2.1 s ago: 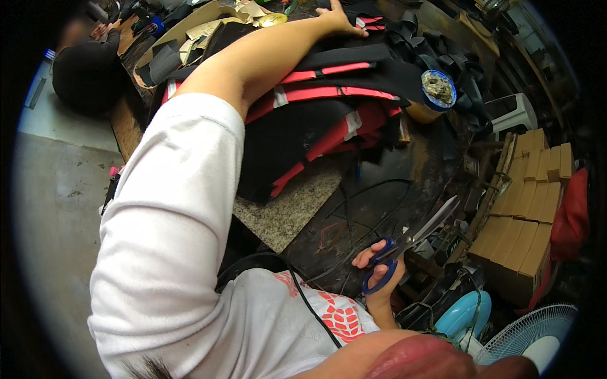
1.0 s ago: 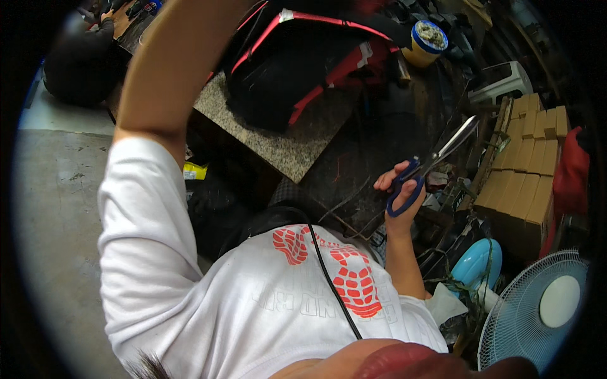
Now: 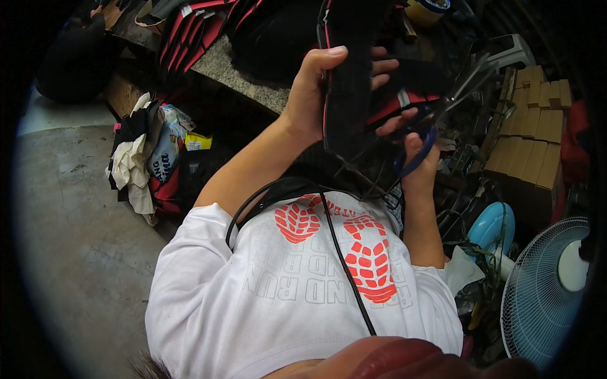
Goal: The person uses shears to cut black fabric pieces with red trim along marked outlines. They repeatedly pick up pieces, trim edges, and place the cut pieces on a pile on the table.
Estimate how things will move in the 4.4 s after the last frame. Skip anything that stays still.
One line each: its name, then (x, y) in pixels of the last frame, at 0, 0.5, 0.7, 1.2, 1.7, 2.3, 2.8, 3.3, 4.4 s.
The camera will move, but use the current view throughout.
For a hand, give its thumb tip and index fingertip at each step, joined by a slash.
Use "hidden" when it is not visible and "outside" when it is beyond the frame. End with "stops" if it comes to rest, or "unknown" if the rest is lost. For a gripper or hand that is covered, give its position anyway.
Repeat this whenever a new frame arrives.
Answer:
blue-handled shears: (442, 107) (444, 120) (416, 144) (394, 166) (396, 161) (399, 177) (403, 184) (393, 157) (404, 182)
black fabric piece with red trim: (351, 57) (374, 59) (344, 50) (332, 48) (342, 57) (349, 61) (360, 72) (353, 79) (344, 97)
left hand: (343, 48)/(378, 40) (375, 132)/(380, 99) (362, 96)/(364, 73) (349, 86)/(344, 65) (359, 109)/(356, 87) (370, 138)/(373, 122) (371, 158)/(375, 135) (301, 64)/(311, 30) (337, 96)/(339, 85)
right hand: (403, 132)/(407, 114) (390, 144)/(411, 128) (383, 180)/(391, 165) (395, 202)/(381, 192) (388, 189)/(382, 188) (381, 184)/(379, 178) (382, 171)/(377, 160) (384, 179)/(383, 184) (389, 173)/(375, 162)

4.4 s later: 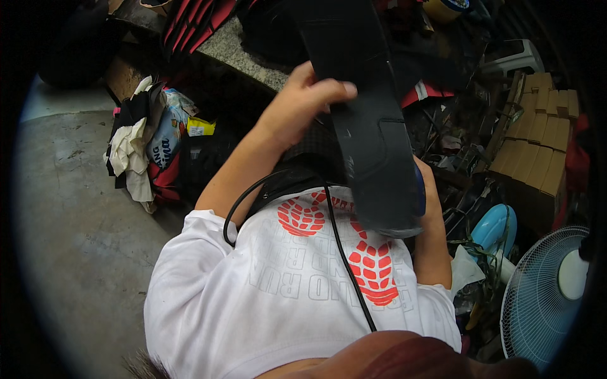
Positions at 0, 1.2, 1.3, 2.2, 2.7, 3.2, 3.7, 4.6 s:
blue-handled shears: (418, 178) (420, 160) (419, 162) (423, 164) (430, 148) (449, 105) (450, 119) (471, 138)
black fabric piece with red trim: (362, 85) (382, 135) (383, 137) (388, 148) (393, 167) (323, 106) outside (260, 17)
black fabric piece with red trim: (419, 74) (419, 74) (419, 74) (419, 74) (419, 74) (419, 74) (419, 74) (428, 88)
left hand: (356, 84)/(357, 72) (389, 121)/(389, 99) (390, 122)/(389, 102) (398, 129)/(402, 115) (403, 150)/(408, 132) (332, 76)/(330, 46) outside (372, 89)/(383, 45)
right hand: (404, 168)/(388, 155) (411, 178)/(398, 169) (413, 182)/(398, 171) (408, 162)/(398, 145) (408, 140)/(403, 120) (444, 128)/(421, 128) (436, 140)/(419, 128) (433, 147)/(435, 134)

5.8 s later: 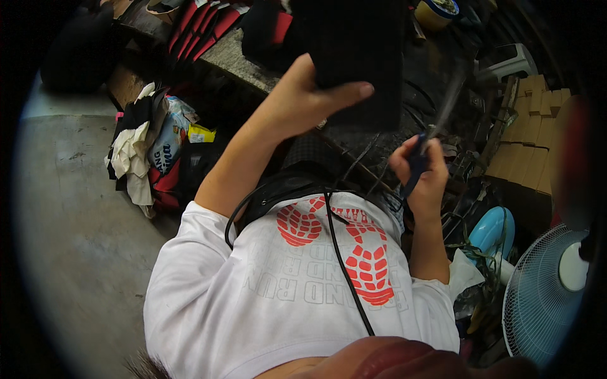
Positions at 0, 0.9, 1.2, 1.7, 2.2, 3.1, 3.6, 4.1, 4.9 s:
blue-handled shears: (432, 133) (388, 150) (386, 152) (390, 145) (396, 158) (404, 171) (404, 158) (404, 164) (410, 167)
black fabric piece with red trim: (356, 38) (320, 36) (315, 37) (323, 28) (342, 33) (349, 39) (352, 41) (339, 55) (346, 70)
left hand: (368, 95)/(368, 75) (337, 74)/(333, 49) (331, 72)/(327, 50) (350, 87)/(345, 63) (367, 108)/(363, 82) (374, 125)/(375, 104) (349, 92)/(331, 41) (334, 67)/(339, 57) (354, 74)/(352, 65)
right hand: (390, 158)/(407, 144) (389, 188)/(374, 178) (386, 188)/(373, 178) (378, 175)/(379, 175) (383, 172)/(380, 172) (386, 166)/(381, 159) (388, 161)/(382, 155) (386, 162)/(378, 156) (385, 155)/(378, 146)

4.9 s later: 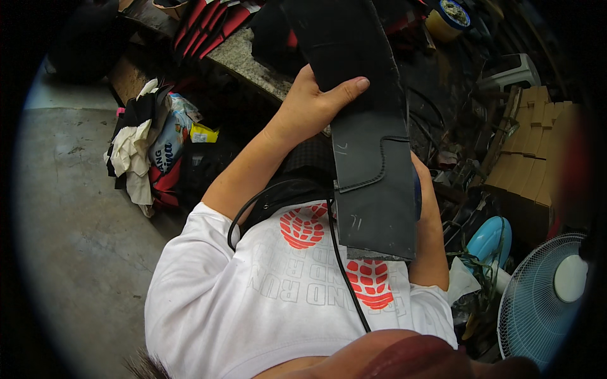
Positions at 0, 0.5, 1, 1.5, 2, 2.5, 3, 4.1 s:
blue-handled shears: (415, 178) (413, 172) (410, 158) (415, 156) (415, 160) (417, 149) (462, 109) (439, 79)
black fabric piece with red trim: (362, 81) (368, 103) (371, 124) (378, 143) (380, 151) (376, 165) (261, 92) (337, 18)
left hand: (368, 84)/(365, 74) (372, 94)/(368, 82) (379, 106)/(375, 91) (391, 127)/(388, 110) (390, 132)/(389, 119) (388, 145)/(390, 131) (261, 51)/(252, 32) (388, 8)/outside
right hand: (392, 166)/(385, 156) (400, 168)/(388, 161) (406, 164)/(389, 163) (407, 155)/(390, 141) (405, 153)/(390, 140) (409, 143)/(390, 124) (456, 125)/(432, 121) (417, 105)/(436, 97)

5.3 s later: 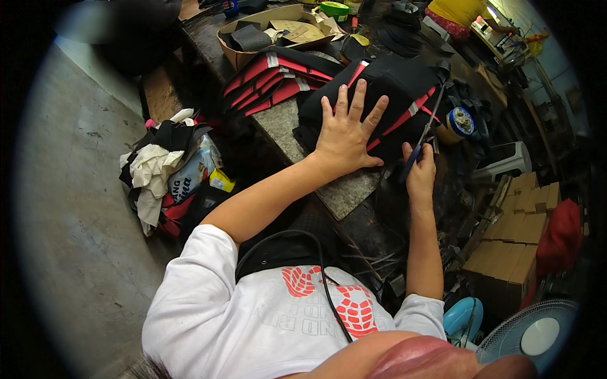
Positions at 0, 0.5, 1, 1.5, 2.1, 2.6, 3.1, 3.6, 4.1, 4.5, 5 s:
blue-handled shears: (427, 128) (439, 126) (438, 129) (431, 96) (441, 101) (441, 182) (442, 162) stops
black fabric piece with red trim: (365, 95) (355, 100) (355, 100) (370, 79) (377, 78) (369, 58) (364, 70) stops
stack of black and red fabric pieces: (375, 114) (374, 118) (379, 113) (378, 97) (366, 94) (363, 77) (354, 86) stops
yellow jar with blue rim: (455, 126) (455, 126) (455, 126) (455, 126) (455, 126) (455, 126) (455, 126) (455, 126) (455, 126) (455, 126) (441, 106)
thin black fabric offcut: hidden hidden hidden (381, 208) (381, 208) (381, 208) (381, 208) (390, 188) hidden hidden hidden
left hand: (378, 162)/(387, 96) (391, 65)/(377, 41) (371, 54)/(370, 42) (357, 35)/(356, 31) (395, 36)/(385, 19) (358, 112)/(386, 95) (385, 153)/(393, 134) (381, 142)/(379, 136) stops
right hand: (405, 141)/(412, 152) (415, 137)/(419, 146) (406, 142)/(420, 146) (405, 110)/(418, 112) (429, 114)/(428, 115) (440, 199)/(449, 198) (445, 180)/(456, 176) (395, 208)/(402, 199) (429, 248)/(450, 229) (395, 221)/(402, 197) (436, 108)/(461, 97)

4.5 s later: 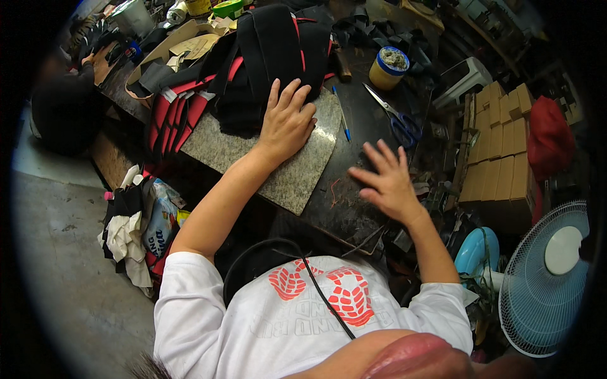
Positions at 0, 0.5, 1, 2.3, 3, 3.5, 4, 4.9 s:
blue-handled shears: (389, 109) (389, 109) (389, 109) (389, 109) (391, 116) (406, 150) (396, 154) (362, 148)
yellow jar with blue rim: (388, 68) (368, 54) (360, 49) hidden hidden hidden hidden hidden
dark fabric strip: hidden hidden hidden (356, 88) (356, 88) (367, 93) (352, 141) (325, 156)
right hand: (362, 190)/(358, 163) (364, 58)/(385, 37) (386, 54)/(402, 35) (379, 66)/(397, 42) (406, 138)/(411, 124) (411, 178)/(416, 171) (390, 186)/(391, 182) (370, 165)/(375, 179)

